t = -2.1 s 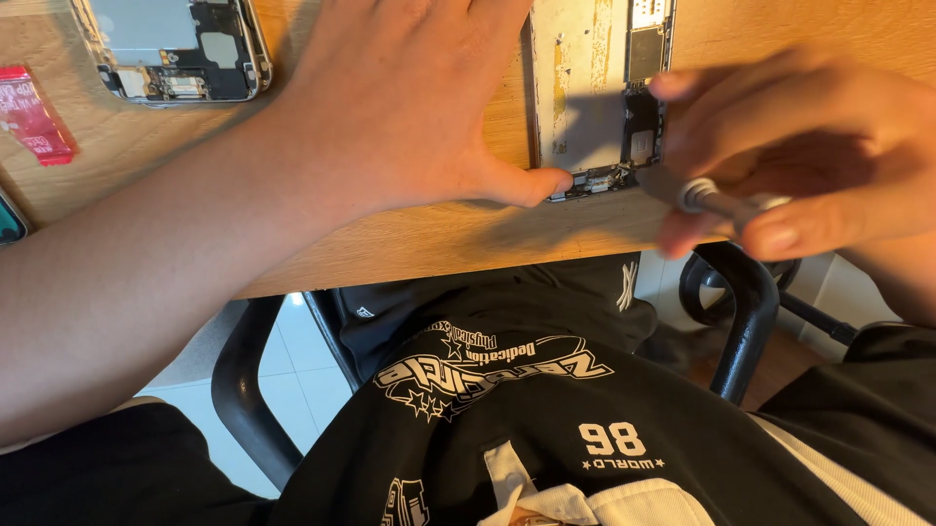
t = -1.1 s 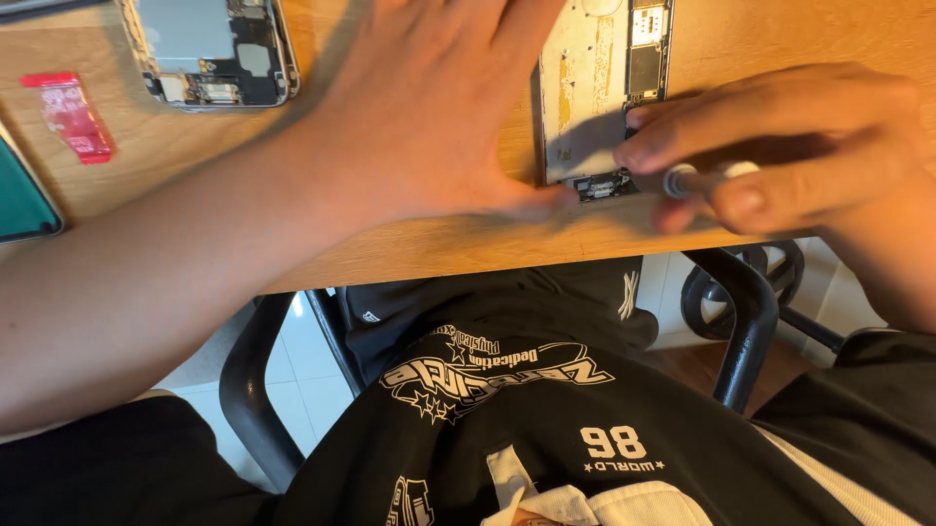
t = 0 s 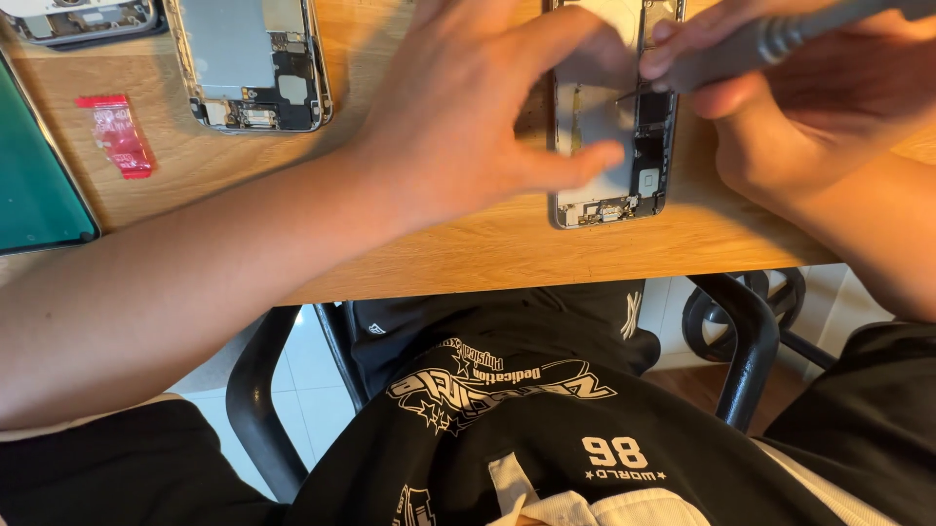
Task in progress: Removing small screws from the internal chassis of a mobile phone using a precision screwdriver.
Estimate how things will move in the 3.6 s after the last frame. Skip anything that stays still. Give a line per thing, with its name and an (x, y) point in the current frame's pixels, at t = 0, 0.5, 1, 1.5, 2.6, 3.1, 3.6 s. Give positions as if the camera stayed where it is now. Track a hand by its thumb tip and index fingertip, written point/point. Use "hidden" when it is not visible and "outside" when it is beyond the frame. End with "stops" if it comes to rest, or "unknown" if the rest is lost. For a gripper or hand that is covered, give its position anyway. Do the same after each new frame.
gray precision screwdriver: (772, 41) (769, 53) (758, 58) (799, 56) (769, 75) (761, 92) (742, 121)
left hand: (619, 161)/(608, 66) (615, 109)/(606, 101) (615, 114)/(615, 98) (586, 238)/(652, 76) stops
right hand: (713, 79)/(679, 64) (682, 94)/(682, 55) (672, 99)/(685, 61) (741, 100)/(758, 76) (707, 110)/(798, 29) (743, 107)/(849, 47) (766, 169)/(765, 96)

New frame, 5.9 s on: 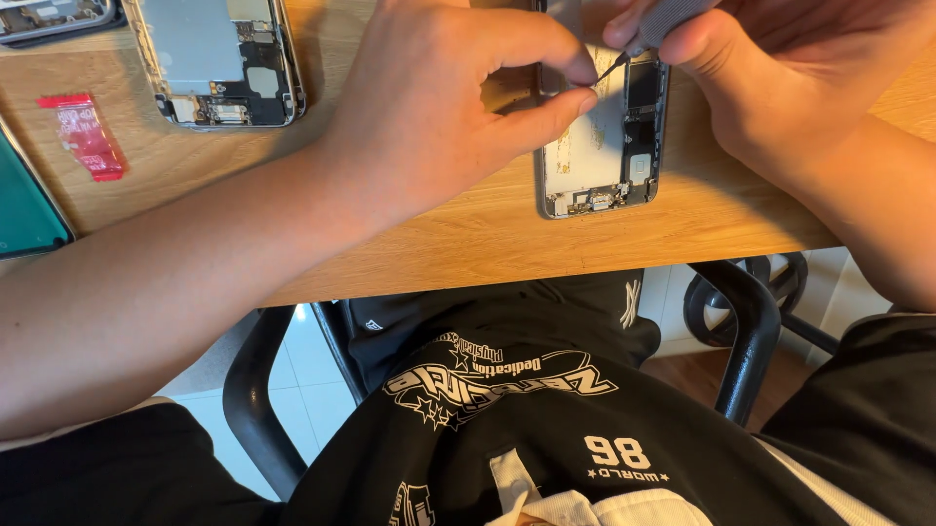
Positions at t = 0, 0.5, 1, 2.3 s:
gray precision screwdriver: (679, 12) (689, 12) (715, 15) (692, 100)
left hand: (593, 89)/(584, 89) (597, 94)/(583, 96) (599, 122)/(602, 62) (570, 140)/(606, 123)
right hand: (674, 26)/(659, 41) (655, 36)/(676, 54) (657, 52)/(671, 64) (665, 146)/(735, 82)

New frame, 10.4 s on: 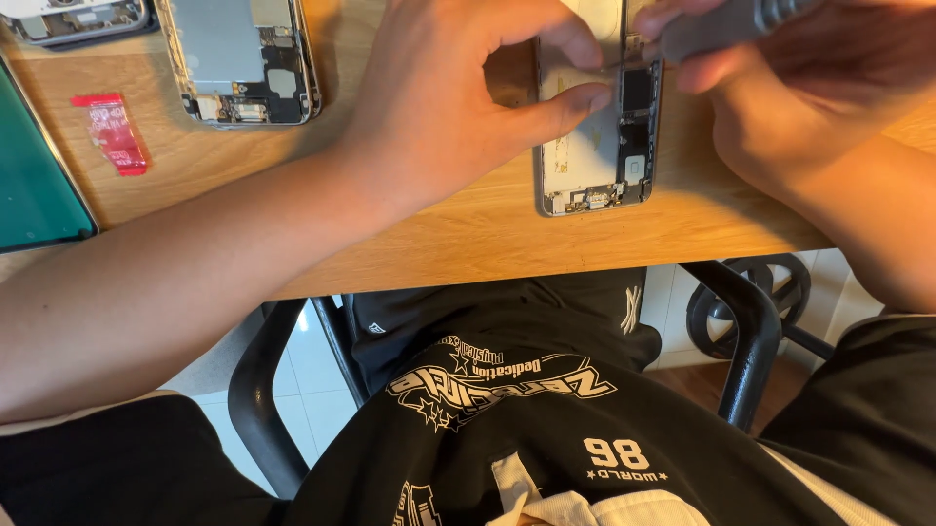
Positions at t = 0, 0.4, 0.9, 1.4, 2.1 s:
gray precision screwdriver: hidden (747, 35) (741, 40) (735, 45) (710, 186)
left hand: (611, 92)/(588, 72) (610, 85)/(591, 82) (603, 89)/(594, 81) (605, 116)/(607, 51) (572, 181)/(593, 169)

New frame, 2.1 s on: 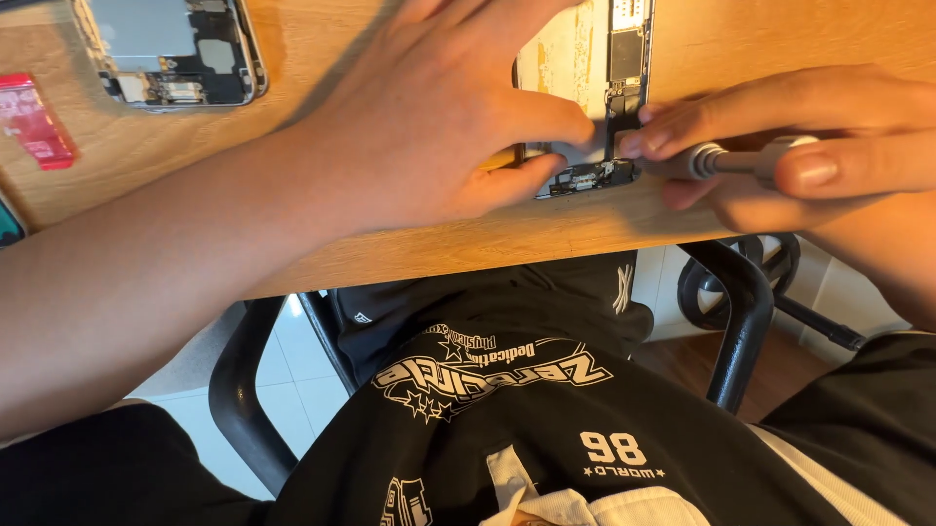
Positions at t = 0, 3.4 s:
gray precision screwdriver: (706, 161) outside
left hand: (555, 159)/(578, 145) (542, 27)/outside
right hand: (796, 174)/(674, 146) outside

